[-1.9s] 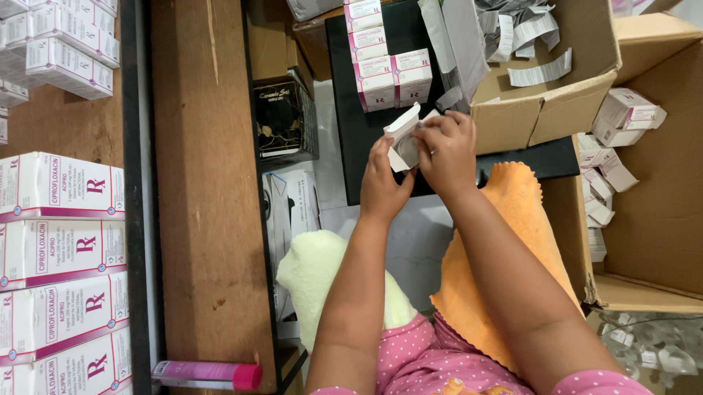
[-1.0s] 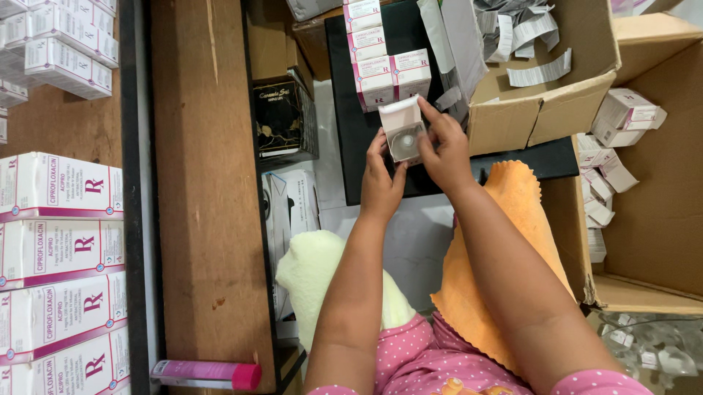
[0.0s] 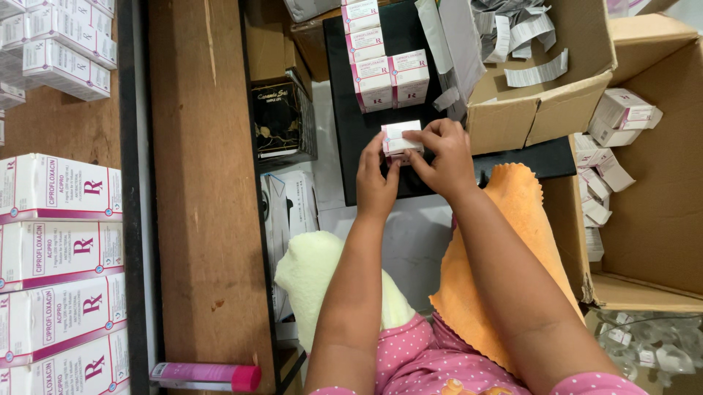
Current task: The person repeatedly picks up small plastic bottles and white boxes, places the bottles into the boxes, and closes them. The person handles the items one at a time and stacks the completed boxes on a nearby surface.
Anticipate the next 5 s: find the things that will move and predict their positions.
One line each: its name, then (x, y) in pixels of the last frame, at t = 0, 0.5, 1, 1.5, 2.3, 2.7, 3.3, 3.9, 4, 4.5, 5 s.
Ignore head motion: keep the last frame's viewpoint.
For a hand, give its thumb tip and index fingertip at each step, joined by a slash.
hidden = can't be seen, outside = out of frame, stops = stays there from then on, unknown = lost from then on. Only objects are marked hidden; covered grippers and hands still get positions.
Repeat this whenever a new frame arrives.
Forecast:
white and pink medicine box: (402, 142) (402, 141) (405, 108) (396, 75) (399, 45) hidden hidden hidden hidden hidden hidden
white and pink medicine box: (410, 78) (410, 78) (410, 78) (395, 36) (397, 6) hidden hidden hidden hidden hidden hidden
left hand: (396, 160)/(383, 135) (399, 166)/(394, 141) (401, 165)/(390, 135) (401, 165)/(391, 135) (388, 180)/(384, 157) (410, 196)/(414, 179) (631, 317)/(646, 311) (587, 289)/(593, 279) (582, 287)/(589, 277) (560, 278)/(562, 266) (576, 268)/(580, 257)
right hand: (409, 152)/(408, 136) (405, 158)/(408, 142) (417, 108)/(413, 86) (405, 69)/(397, 54) (420, 171)/(419, 148) (622, 308)/(622, 300) (519, 387)/(525, 384) (504, 391)/outside (506, 391)/outside outside outside

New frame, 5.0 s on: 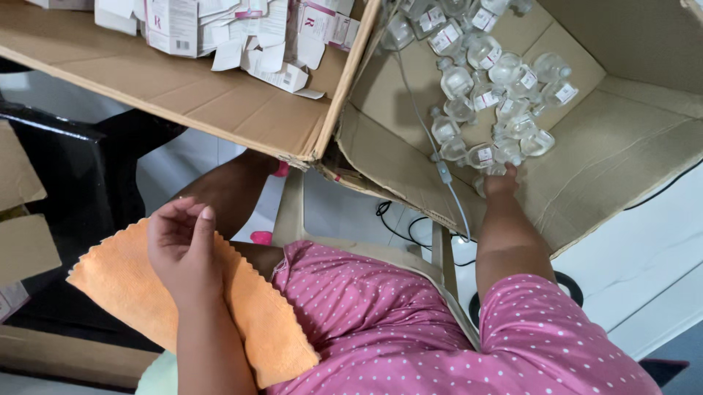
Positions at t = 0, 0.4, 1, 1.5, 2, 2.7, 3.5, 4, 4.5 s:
white and pink medicine box: hidden hidden hidden hidden hidden (202, 15) outside outside outside
small clear plastic bottle: (507, 154) (500, 155) (485, 121) (65, 261) (27, 239) (25, 236) outside outside outside
left hand: (210, 210)/(193, 202) (216, 204)/(200, 195) (237, 206)/(207, 184) (158, 222)/(82, 215) (113, 211)/(68, 202) (111, 210)/(85, 194) (93, 217)/(52, 204) (59, 332)/(7, 322) (95, 352)/(72, 379)
right hand: (482, 170)/(509, 158) (490, 158)/(509, 141) (484, 114)/(493, 117) (151, 80)/(151, 64) (231, 18)/(237, 3) (202, 1)/outside outside (45, 64)/(48, 53) outside

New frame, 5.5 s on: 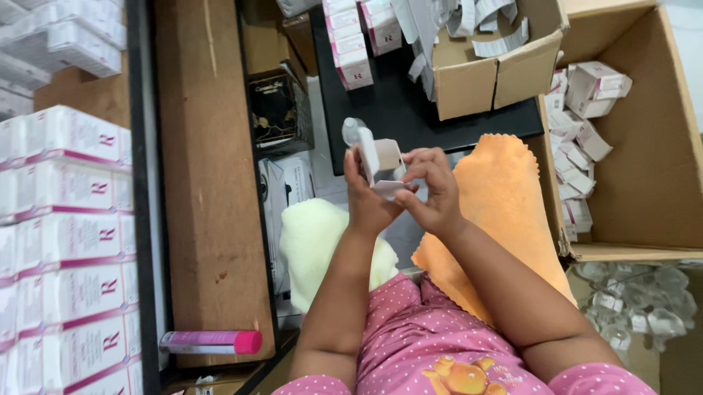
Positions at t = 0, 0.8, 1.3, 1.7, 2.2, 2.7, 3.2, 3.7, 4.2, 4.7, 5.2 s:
white and pink medicine box: (381, 165) (389, 184) (407, 224) (407, 226) (396, 210) (415, 142) (412, 121) (397, 131) stops
small clear plastic bottle: (351, 132) (351, 132) (351, 132) (351, 132) (351, 132) (351, 132) (351, 132) (360, 136) (344, 146) (363, 200) (361, 218)
folded paper leaflet: (502, 44) (502, 44) (502, 44) (502, 44) (502, 44) (502, 44) (502, 44) (480, 66) (543, 54) (387, 220) (396, 188)
left hand: (417, 187)/(349, 149) (403, 206)/(392, 181) (402, 210)/(380, 172) (398, 207)/(380, 168) (377, 183)/(378, 169) (373, 166)/(376, 166) (382, 169)/(360, 160) (381, 166)/(347, 142) (364, 157)/(341, 152) (364, 185)/(371, 156) (392, 214)/(383, 168)
right hand: (399, 190)/(409, 171) (409, 182)/(408, 177) (422, 171)/(414, 170) (415, 185)/(410, 177) (409, 196)/(403, 153) (417, 168)/(419, 124) (424, 156)/(425, 96) (479, 76)/(482, 72) (559, 53)/(570, 41) (408, 191)/(422, 181) (412, 161)/(419, 160)

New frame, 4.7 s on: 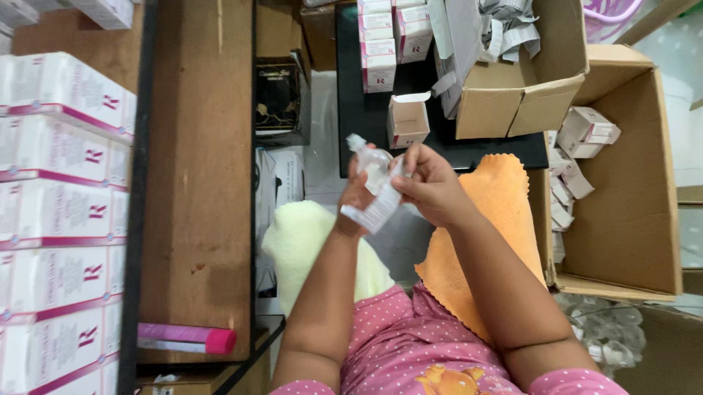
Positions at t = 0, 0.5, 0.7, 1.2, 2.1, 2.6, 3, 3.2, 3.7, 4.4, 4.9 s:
white and pink medicine box: (409, 121) (409, 121) (409, 121) (409, 121) (409, 121) (409, 121) (409, 121) (409, 121) (396, 136) stops
small clear plastic bottle: (373, 165) (374, 179) (380, 179) (386, 175) (381, 162) (408, 161) (423, 149) (389, 154) (401, 127) stops
folded paper leaflet: (379, 204) (382, 181) (385, 190) (376, 179) (372, 165) (402, 165) (411, 156) (384, 165) hidden hidden hidden
left hand: (358, 169)/(367, 144) (383, 200)/(377, 156) (392, 202)/(379, 156) (400, 194)/(362, 147) (394, 176)/(370, 154) (406, 187)/(401, 174) (383, 173)/(391, 146) (398, 173)/(393, 143) (405, 194)/(383, 144) (399, 189)/(384, 143) (398, 191)/(382, 145)
right hand: (402, 177)/(417, 169) (406, 153)/(412, 153) (408, 161)/(405, 152) (382, 195)/(387, 150) (378, 182)/(385, 154) (413, 156)/(405, 152) (413, 162)/(437, 138) (391, 171)/(408, 137) (396, 145)/(421, 114) (391, 145)/(421, 113) (389, 147)/(416, 108)

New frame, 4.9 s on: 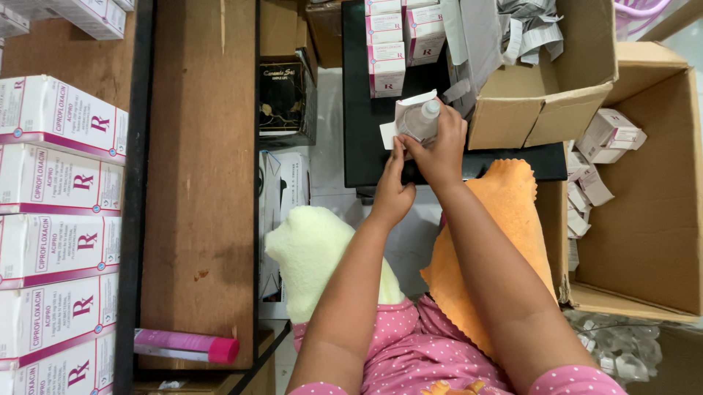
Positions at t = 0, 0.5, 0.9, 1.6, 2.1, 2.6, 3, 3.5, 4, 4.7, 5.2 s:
left hand: (409, 184)/(395, 137) (408, 184)/(395, 136) (403, 183)/(396, 133) (407, 176)/(394, 128) (404, 169)/(395, 131) (413, 173)/(389, 127) (416, 172)/(390, 128) (419, 183)/(410, 136) (413, 172)/(398, 137) (413, 178)/(393, 132) (414, 179)/(393, 131)
right hand: (402, 139)/(434, 99) (402, 137)/(436, 100) (407, 137)/(438, 110) (405, 141)/(432, 112) (406, 147)/(429, 117) (436, 131)/(447, 110) (426, 132)/(436, 97) (428, 116)/(433, 95) (423, 133)/(425, 127) (414, 132)/(422, 127) (416, 128)/(424, 124)

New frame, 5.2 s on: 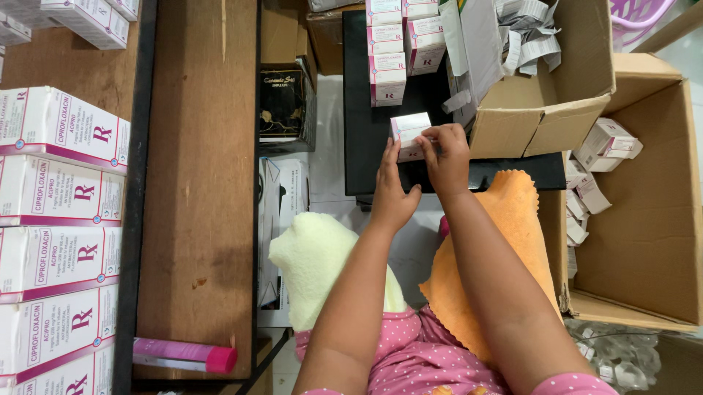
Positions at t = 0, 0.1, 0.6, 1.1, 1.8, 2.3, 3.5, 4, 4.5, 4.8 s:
white and pink medicine box: (411, 136) (411, 135) (410, 137) (410, 138) (431, 106) (418, 44) hidden hidden hidden hidden
left hand: (417, 187)/(396, 141) (418, 186)/(396, 140) (416, 185)/(396, 142) (416, 187)/(395, 141) (417, 184)/(385, 142) (414, 175)/(384, 137) (605, 319)/(641, 304) (594, 382)/(612, 370) (578, 372)/(593, 359) (584, 372)/(595, 358)
right hand: (419, 137)/(427, 133) (418, 137)/(426, 134) (418, 140)/(427, 136) (417, 144)/(426, 143) (431, 121)/(428, 108) (413, 64)/(415, 54) outside outside (471, 371)/(484, 380) (459, 369)/(476, 377)

